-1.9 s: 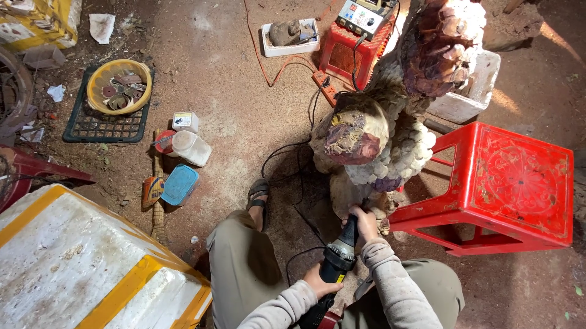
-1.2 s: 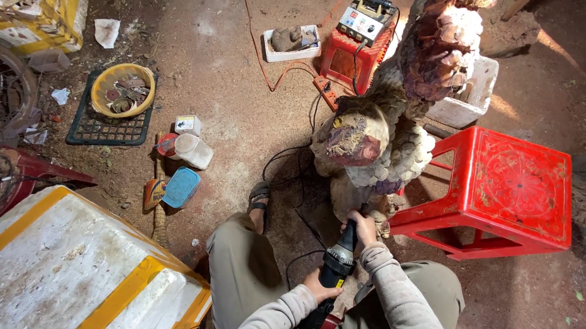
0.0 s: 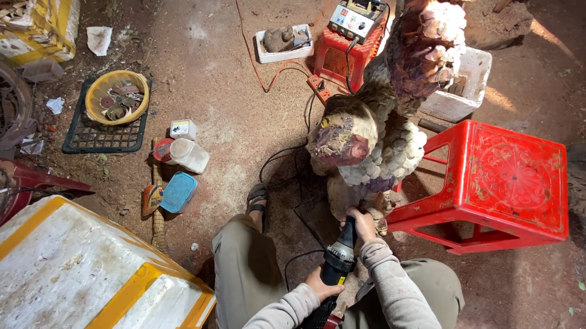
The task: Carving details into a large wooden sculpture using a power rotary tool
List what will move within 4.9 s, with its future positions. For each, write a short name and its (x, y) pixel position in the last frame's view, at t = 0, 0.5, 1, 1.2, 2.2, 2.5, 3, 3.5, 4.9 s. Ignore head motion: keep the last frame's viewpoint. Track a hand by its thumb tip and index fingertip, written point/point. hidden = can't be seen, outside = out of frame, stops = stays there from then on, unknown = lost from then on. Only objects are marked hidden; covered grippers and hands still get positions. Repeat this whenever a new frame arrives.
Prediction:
black power rotary tool: (340, 257) (340, 255) (340, 253) (325, 247) (303, 223) (307, 222) (316, 226) (308, 225) (321, 246)
left hand: (341, 289)/(331, 273) (342, 286)/(332, 272) (336, 286)/(326, 269) (319, 278)/(318, 263) (291, 252)/(270, 237) (294, 254)/(275, 237) (305, 259)/(288, 239) (299, 259)/(280, 240) (318, 281)/(301, 259)
right hand: (351, 211)/(347, 213) (351, 209)/(347, 208) (360, 209)/(358, 211) (355, 206)/(351, 207) (340, 188)/(337, 187) (343, 189)/(341, 191) (352, 189)/(349, 193) (343, 190)/(340, 191) (344, 200)/(341, 201)

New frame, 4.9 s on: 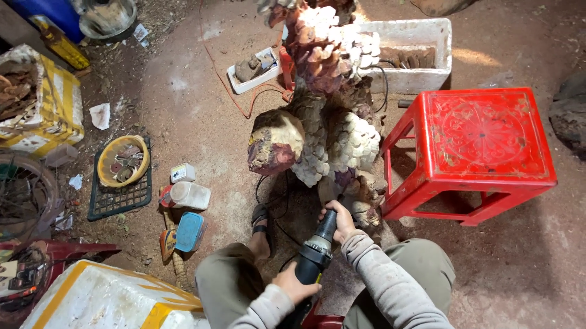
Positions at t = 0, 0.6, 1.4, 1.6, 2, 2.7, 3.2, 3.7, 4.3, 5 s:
black power rotary tool: (316, 253) (320, 256) (338, 267) (338, 268) (323, 257) (335, 259) (328, 258) (317, 249) (313, 244) (320, 252)
left hand: (317, 288)/(301, 270) (324, 290)/(305, 276) (352, 295)/(344, 281) (348, 296)/(341, 285) (333, 281)/(323, 264) (343, 282)/(335, 262) (335, 283)/(332, 268) (326, 274)/(318, 255) (321, 266)/(312, 248) (334, 277)/(325, 260)
right hand: (330, 204)/(327, 206) (331, 206)/(330, 208) (333, 216)/(333, 219) (336, 218)/(335, 218) (328, 211)/(331, 213) (339, 212)/(338, 209) (334, 211)/(333, 208) (325, 203)/(327, 206) (324, 200)/(325, 202) (324, 207)/(326, 211)

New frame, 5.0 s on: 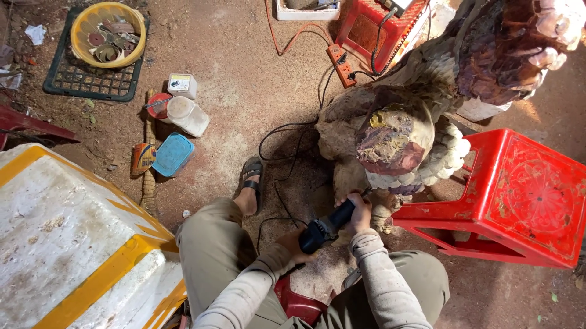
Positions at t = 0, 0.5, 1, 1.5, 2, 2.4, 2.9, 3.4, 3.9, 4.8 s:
black power rotary tool: (320, 231) (324, 231) (325, 234) (330, 238) (331, 240) (335, 243) (337, 244) (335, 245) (329, 232) (344, 240)
left hand: (322, 257)/(314, 235) (326, 258)/(317, 237) (333, 258)/(319, 237) (328, 263)/(325, 247) (329, 268)/(321, 249) (334, 271)/(326, 253) (335, 272)/(327, 254) (332, 272)/(326, 256) (338, 256)/(325, 235) (343, 263)/(347, 245)
right hand: (350, 193)/(350, 197) (351, 192)/(353, 194) (352, 194)/(353, 198) (354, 195)/(354, 192) (355, 194)/(353, 194) (356, 195)/(353, 194) (358, 197)/(356, 195) (354, 199)/(354, 198) (348, 189)/(349, 196) (355, 201)/(356, 207)

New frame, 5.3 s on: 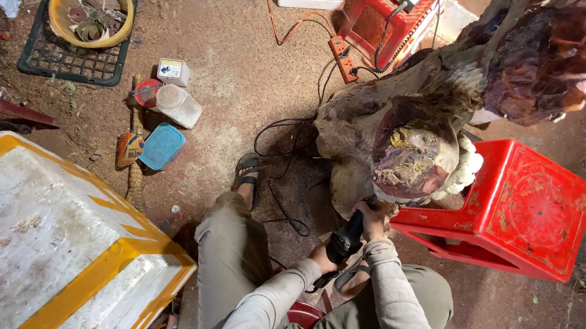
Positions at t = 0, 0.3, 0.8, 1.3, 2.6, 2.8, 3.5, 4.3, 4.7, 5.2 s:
black power rotary tool: (342, 245) (342, 244) (341, 247) (343, 248) (349, 254) (350, 254) (352, 255) (337, 250) (329, 249) (322, 240)
left hand: (341, 266)/(341, 247) (342, 266)/(341, 247) (339, 271)/(339, 251) (345, 271)/(343, 250) (350, 280)/(343, 265) (352, 280)/(340, 267) (352, 282)/(346, 271) (332, 277)/(329, 258) (333, 273)/(324, 249) (309, 266)/(311, 243)
right hand: (357, 204)/(358, 210) (356, 203)/(359, 209) (356, 201)/(359, 198) (361, 206)/(361, 207) (364, 211)/(365, 207) (364, 211)/(365, 209) (366, 213)/(367, 211) (363, 211)/(362, 209) (355, 210)/(353, 217) (362, 214)/(363, 219)

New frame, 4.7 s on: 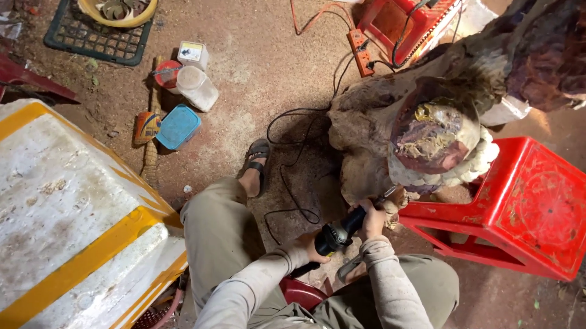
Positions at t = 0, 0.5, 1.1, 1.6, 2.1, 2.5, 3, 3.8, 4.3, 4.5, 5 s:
black power rotary tool: (333, 237) (328, 226) (331, 228) (332, 228) (332, 226) (329, 225) (331, 230) (337, 233) (336, 230) (338, 230) (343, 229)
left hand: (336, 260)/(328, 238) (313, 252)/(316, 230) (323, 251)/(322, 230) (325, 253)/(321, 231) (325, 253)/(319, 229) (326, 253)/(319, 229) (322, 258)/(330, 243) (334, 258)/(329, 238) (332, 253)/(330, 235) (335, 252)/(334, 230) (339, 250)/(337, 229)
right hand: (363, 199)/(360, 206) (369, 203)/(370, 208) (368, 195)/(369, 199) (368, 195)/(370, 199) (370, 195)/(372, 199) (369, 193)/(371, 198) (360, 191)/(361, 191) (366, 191)/(364, 193) (366, 188)/(361, 192) (367, 185)/(365, 185) (370, 186)/(370, 186)

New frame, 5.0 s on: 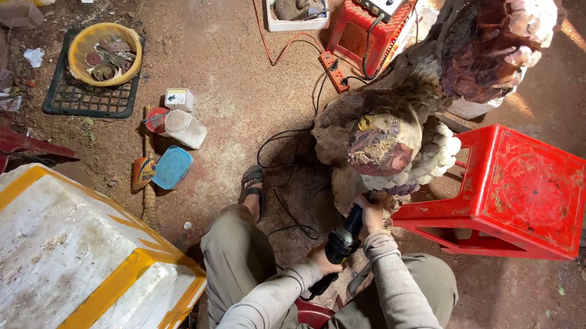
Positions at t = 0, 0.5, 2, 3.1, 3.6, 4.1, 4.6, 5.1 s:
black power rotary tool: (341, 244) (337, 239) (340, 241) (344, 243) (349, 247) (342, 249) (353, 246) (352, 246)
left hand: (341, 266)/(337, 245) (337, 264)/(334, 241) (338, 264)/(336, 241) (342, 266)/(337, 245) (337, 274)/(334, 244) (338, 280)/(329, 250) (351, 274)/(342, 249) (352, 275)/(342, 248)
right hand: (358, 198)/(358, 197) (354, 194)/(355, 193) (356, 196)/(356, 195) (363, 201)/(358, 206) (385, 213)/(388, 211) (364, 202)/(363, 199) (374, 197)/(375, 195) (374, 196)/(375, 194)

